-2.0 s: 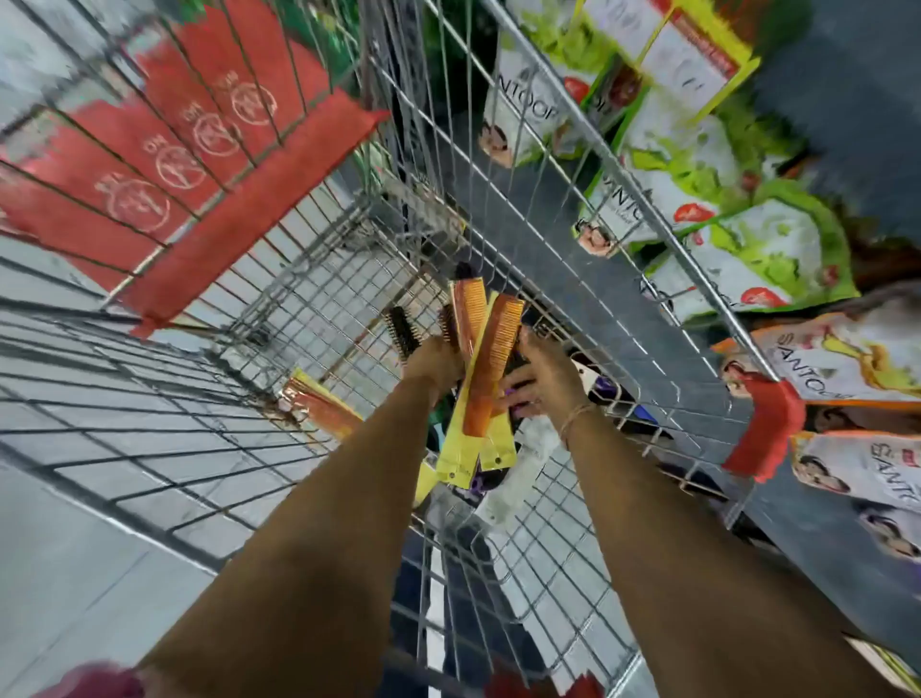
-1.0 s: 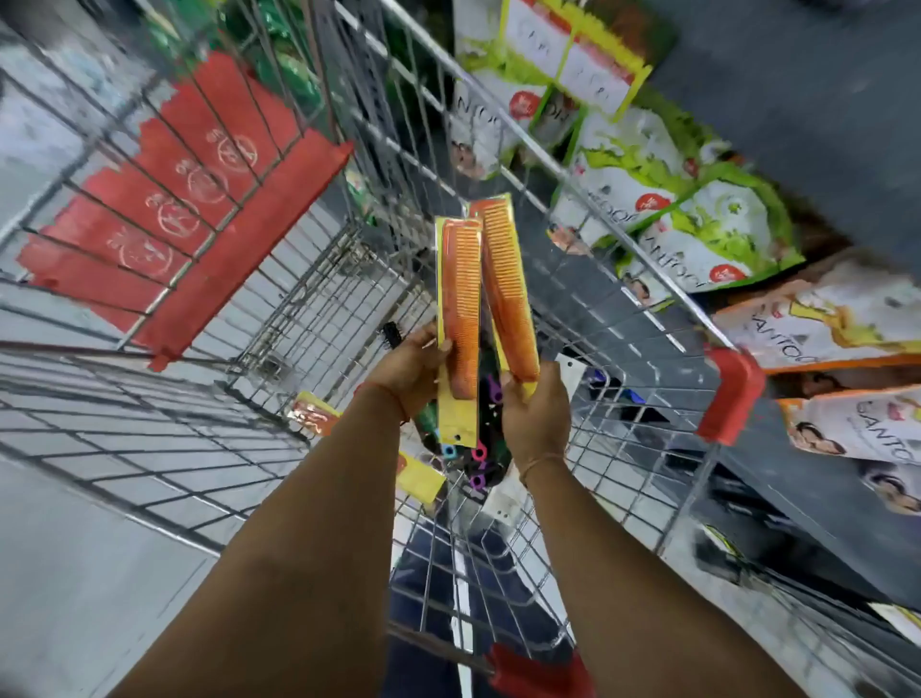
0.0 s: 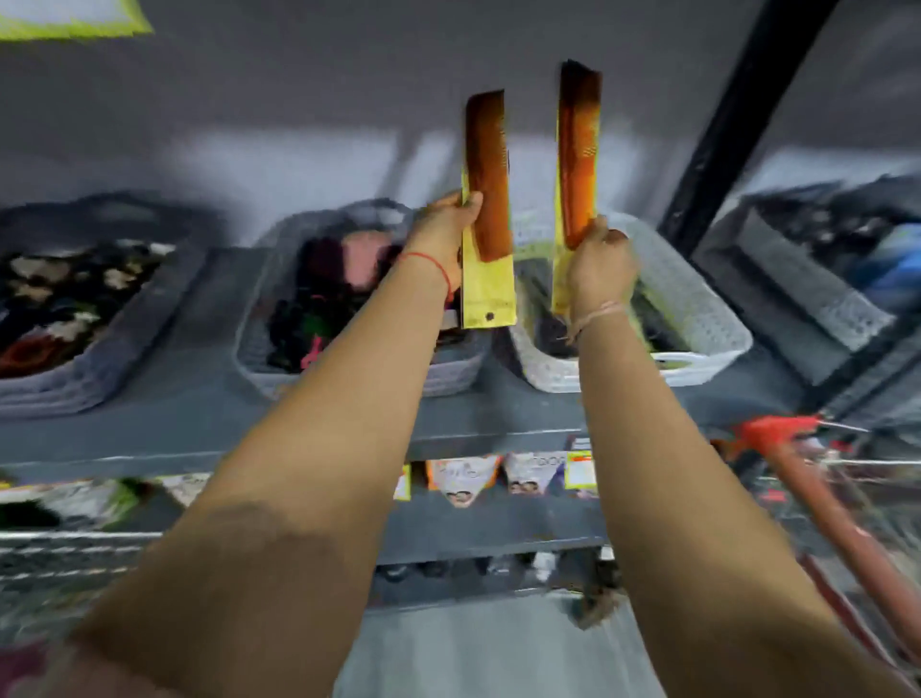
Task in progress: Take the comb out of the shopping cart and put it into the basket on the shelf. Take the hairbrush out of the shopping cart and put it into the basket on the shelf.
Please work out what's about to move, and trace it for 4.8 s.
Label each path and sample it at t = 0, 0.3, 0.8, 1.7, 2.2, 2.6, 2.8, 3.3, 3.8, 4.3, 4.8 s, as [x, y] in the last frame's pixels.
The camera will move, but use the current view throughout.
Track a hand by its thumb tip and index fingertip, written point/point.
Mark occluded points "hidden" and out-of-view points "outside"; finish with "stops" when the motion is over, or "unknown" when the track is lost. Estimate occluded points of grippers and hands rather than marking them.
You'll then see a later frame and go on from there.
brown comb on yellow card: [488, 206] [579, 288] [565, 305] stops
orange-brown comb in yellow packet: [578, 173] [627, 273] [593, 295] stops
round hairbrush with pink handle tip: outside outside outside outside outside outside outside outside [228, 252] [357, 302] [318, 325]
round hairbrush with purple handle tip: outside outside outside outside [127, 667] [127, 650] [104, 643] outside [326, 242] [413, 301] [375, 315]
left hand: [474, 203]/[494, 199] [574, 261]/[547, 274] [546, 264]/[527, 259] outside outside outside outside outside [260, 243]/[268, 242] [343, 288]/[317, 298] [37, 278]/[66, 306]
right hand: [608, 221]/[591, 238] [648, 289]/[648, 295] [648, 298]/[656, 296] [25, 633]/[48, 629] [144, 693]/[178, 640] [162, 665]/[174, 641] [146, 667]/[156, 635] outside/[0, 499] [400, 246]/[369, 255] [442, 308]/[452, 316] [38, 252]/[83, 289]

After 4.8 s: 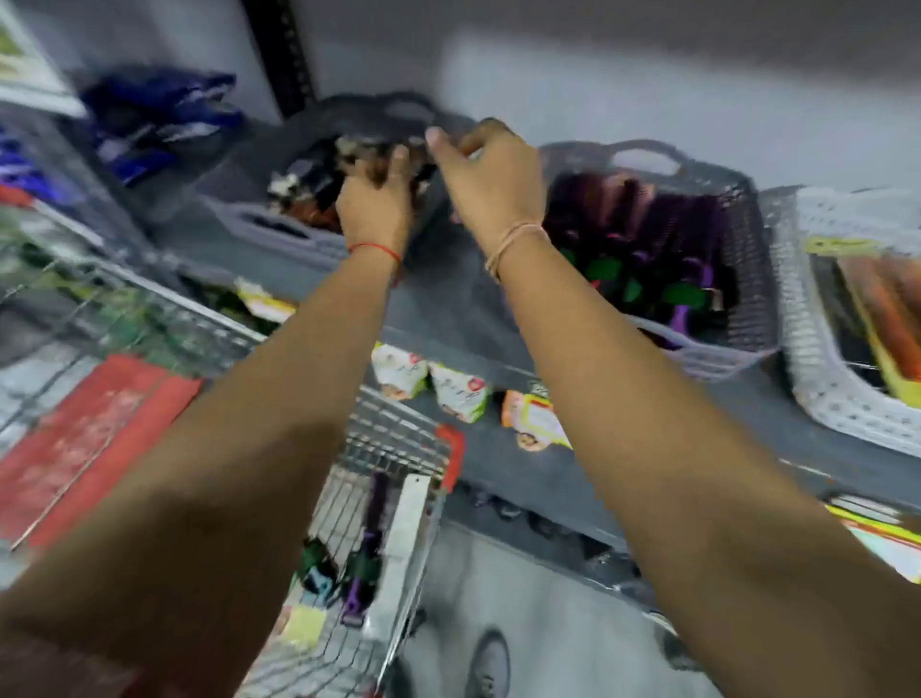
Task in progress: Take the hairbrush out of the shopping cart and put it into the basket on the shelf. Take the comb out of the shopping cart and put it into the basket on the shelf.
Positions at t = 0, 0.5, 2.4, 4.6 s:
round hairbrush with blue handle tip: [315, 564] [315, 564] [619, 235] hidden
round hairbrush with purple handle tip: [367, 547] [367, 547] [721, 257] hidden
long orange comb in yellow packet: [295, 622] [295, 622] hidden [297, 531]
orange comb in white-backed yellow packet: [397, 556] [397, 556] hidden [352, 534]
left hand: [397, 150]/[399, 181] [283, 482]/[284, 501] [648, 213]/[609, 227] [293, 543]/[287, 549]
right hand: [425, 124]/[440, 167] [301, 485]/[320, 498] [740, 239]/[730, 261] [364, 538]/[367, 524]

